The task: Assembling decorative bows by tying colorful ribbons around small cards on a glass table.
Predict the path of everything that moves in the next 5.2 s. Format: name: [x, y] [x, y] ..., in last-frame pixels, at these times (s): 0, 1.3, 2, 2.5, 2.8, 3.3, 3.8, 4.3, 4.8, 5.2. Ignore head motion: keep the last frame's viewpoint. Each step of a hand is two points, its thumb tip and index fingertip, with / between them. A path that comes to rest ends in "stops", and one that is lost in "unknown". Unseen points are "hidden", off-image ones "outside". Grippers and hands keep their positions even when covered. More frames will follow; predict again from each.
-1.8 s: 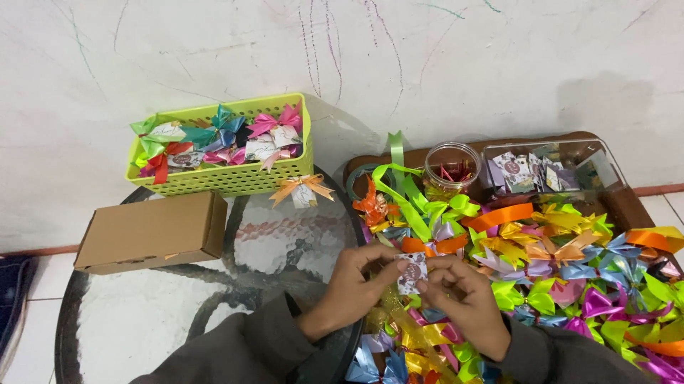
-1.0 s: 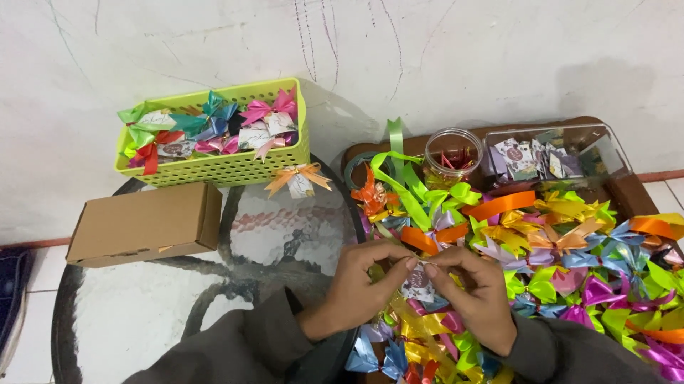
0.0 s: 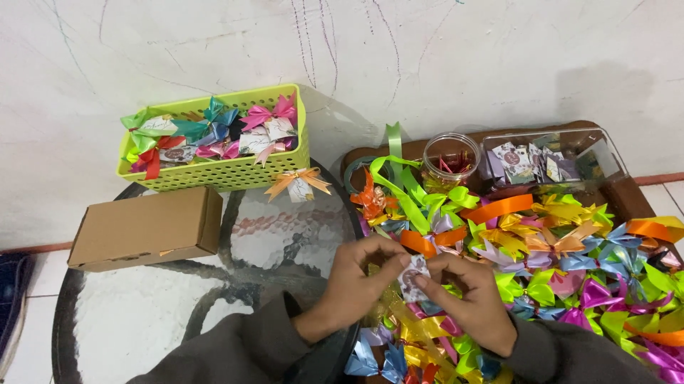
small printed card with a round purple logo: [414, 278] [377, 225] [377, 233] stops
yellow ribbon bow: hidden hidden hidden hidden hidden hidden hidden [468, 260] [470, 236] [467, 235]
neon green ribbon bow: hidden hidden hidden [475, 252] [468, 209] [508, 224] [484, 236] hidden hidden hidden
left hand: [408, 259]/[410, 257] [370, 222]/[374, 232] [371, 228]/[368, 245] [373, 230]/[369, 245] [376, 229]/[369, 245] [377, 230]/[374, 244] [378, 231]/[374, 246] stops
right hand: [421, 282]/[416, 277] [415, 304]/[412, 268] [442, 264]/[444, 262] [481, 257]/[470, 240] [486, 240]/[473, 207] [497, 229]/[504, 208] [472, 243]/[470, 219] [456, 267]/[454, 245] [496, 261]/[485, 221] [490, 260]/[487, 225]

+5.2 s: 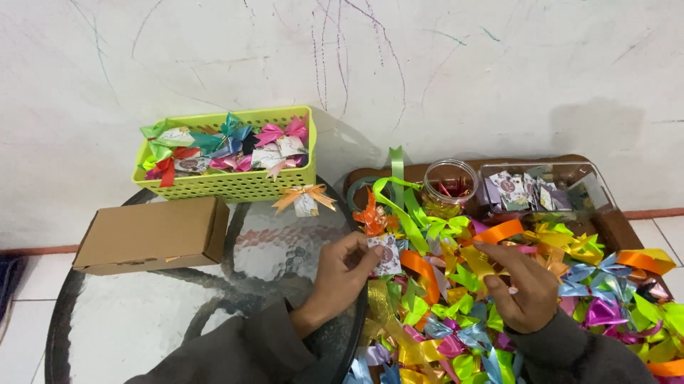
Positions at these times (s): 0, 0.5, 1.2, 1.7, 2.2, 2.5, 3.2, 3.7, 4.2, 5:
small printed card with a round purple logo: [384, 255] [383, 256] [384, 251] [410, 229] [415, 255] [421, 264] [412, 260] [395, 252] [396, 243] [413, 240]
yellow ribbon bow: [466, 257] [470, 252] [426, 253] [469, 252] [460, 253] [468, 254] [463, 246] [470, 249] [453, 275] [478, 262]
left hand: [382, 248]/[372, 265] [384, 251]/[376, 265] [387, 252]/[383, 254] [417, 230]/[424, 200] [435, 264]/[450, 231] [445, 273]/[452, 249] [434, 264]/[439, 236] [431, 251]/[438, 234] [429, 245]/[427, 237] [426, 243]/[445, 223]
right hand: [488, 283]/[485, 248] [487, 266]/[504, 235] [455, 243]/[447, 218] [514, 245]/[512, 216] [491, 256]/[502, 222] [490, 261]/[506, 230] [444, 268]/[481, 213] [456, 264]/[463, 242] [449, 308]/[444, 268] [477, 282]/[488, 261]

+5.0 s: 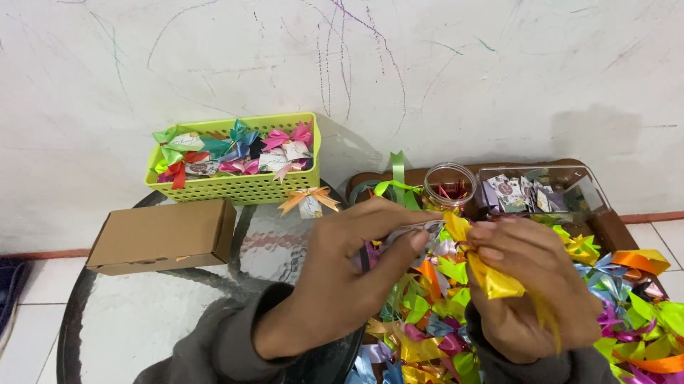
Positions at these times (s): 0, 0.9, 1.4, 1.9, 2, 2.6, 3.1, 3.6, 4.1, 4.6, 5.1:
small printed card with a round purple logo: [411, 231] [425, 228] [430, 232] [432, 232] [432, 232] [444, 235] [453, 234] hidden hidden hidden hidden
yellow ribbon bow: [472, 254] [429, 257] [421, 268] [435, 255] [433, 253] [438, 254] [450, 246] [452, 243] [440, 254] [450, 253] [446, 243]
left hand: [424, 233]/[441, 216] [423, 234]/[436, 244] [431, 252]/[447, 241] [430, 253]/[443, 224] [427, 250]/[441, 214] [430, 247]/[435, 237] [434, 249]/[438, 241] [439, 253]/[438, 246] [433, 252]/[439, 244] [438, 257]/[439, 255] [432, 244]/[441, 229]
right hand: [471, 273]/[482, 253] [430, 267]/[424, 264] [424, 269]/[433, 263] [436, 258]/[453, 248] [437, 256]/[451, 244] [453, 252]/[459, 241] [456, 245]/[466, 219] [459, 245]/[470, 231] [449, 262]/[462, 238] [448, 257]/[447, 241] [445, 245]/[455, 228]

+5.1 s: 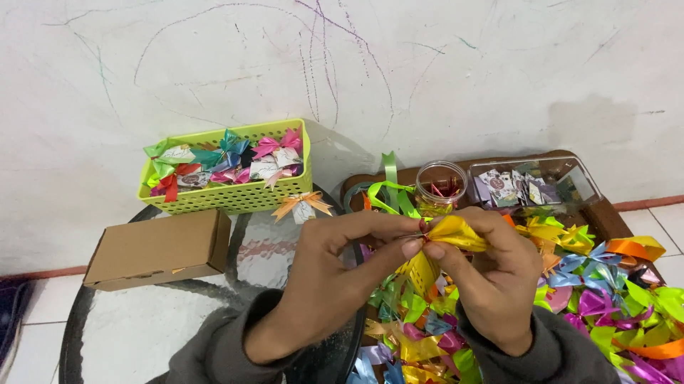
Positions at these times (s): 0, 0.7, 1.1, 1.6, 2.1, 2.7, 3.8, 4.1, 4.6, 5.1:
left hand: [415, 242]/[424, 226] [407, 251]/[419, 243] [406, 244]/[413, 234] [435, 270]/[428, 246] [435, 282]/[425, 252] [417, 255]/[411, 248] [419, 244]/[422, 247] [419, 245]/[420, 251] [418, 245]/[415, 253] [416, 252]/[413, 254]
right hand: [432, 242]/[441, 225] [435, 244]/[439, 235] [434, 250]/[436, 233] [440, 245]/[437, 245] [436, 252]/[435, 254] [430, 256]/[433, 240] [442, 253]/[447, 243] [435, 254]/[439, 241] [453, 264]/[470, 233] [447, 254]/[453, 228]

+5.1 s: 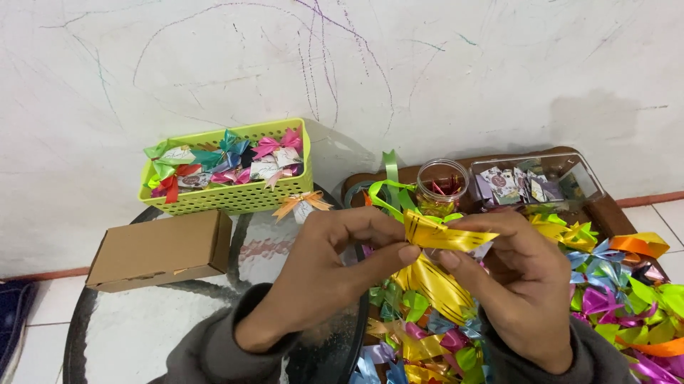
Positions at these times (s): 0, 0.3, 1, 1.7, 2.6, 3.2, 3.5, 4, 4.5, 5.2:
small printed card with a round purple logo: [454, 254] [448, 258] [424, 235] [391, 237] [270, 217] hidden hidden hidden [276, 230] [287, 240]
yellow ribbon bow: [423, 250] [420, 248] [403, 216] [376, 217] [261, 205] [252, 207] [253, 208] [261, 209] [273, 221] [276, 234]
light orange ribbon bow with a white card: [302, 205] [302, 205] [302, 205] [302, 205] [302, 205] [302, 205] [312, 214] stops
left hand: [416, 251]/[413, 253] [414, 246]/[417, 254] [368, 245]/[379, 200] [373, 249]/[385, 228] [264, 233]/[266, 217] [255, 238]/[254, 214] [254, 243]/[253, 220] [264, 229]/[260, 224] [272, 240]/[261, 236] [292, 254]/[264, 245]
right hand: [447, 252]/[454, 226] [471, 242]/[464, 220] [443, 233]/[450, 213] [410, 240]/[415, 239] [455, 237]/[446, 228] [448, 252]/[438, 243] [449, 254]/[437, 248] [438, 260]/[429, 249] [433, 278]/[421, 258] [431, 299]/[417, 273]

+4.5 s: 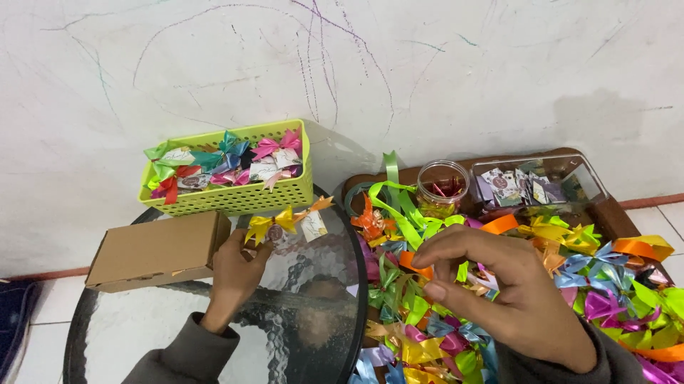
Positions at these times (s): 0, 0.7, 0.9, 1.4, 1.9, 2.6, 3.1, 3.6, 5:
small printed card with a round purple logo: [275, 233] [285, 243] [286, 243] [278, 244] [270, 246] [268, 240] stops
yellow ribbon bow: [271, 223] [275, 236] [278, 239] [284, 229] [278, 229] [275, 218] [266, 220] stops
left hand: [270, 243]/[260, 238] [291, 256]/[262, 248] [284, 255]/[275, 230] [256, 248]/[279, 232] [268, 252]/[271, 222] [262, 231]/[264, 222] [333, 267]/[336, 233] [323, 261]/[321, 240] [334, 271]/[334, 246]
right hand: [427, 282]/[415, 262] [425, 304]/[412, 277] [425, 305]/[411, 277] [424, 309]/[410, 281] [427, 306]/[414, 283] [424, 310]/[410, 283] [426, 313]/[414, 287] [427, 318]/[412, 289] [455, 293]/[446, 267]

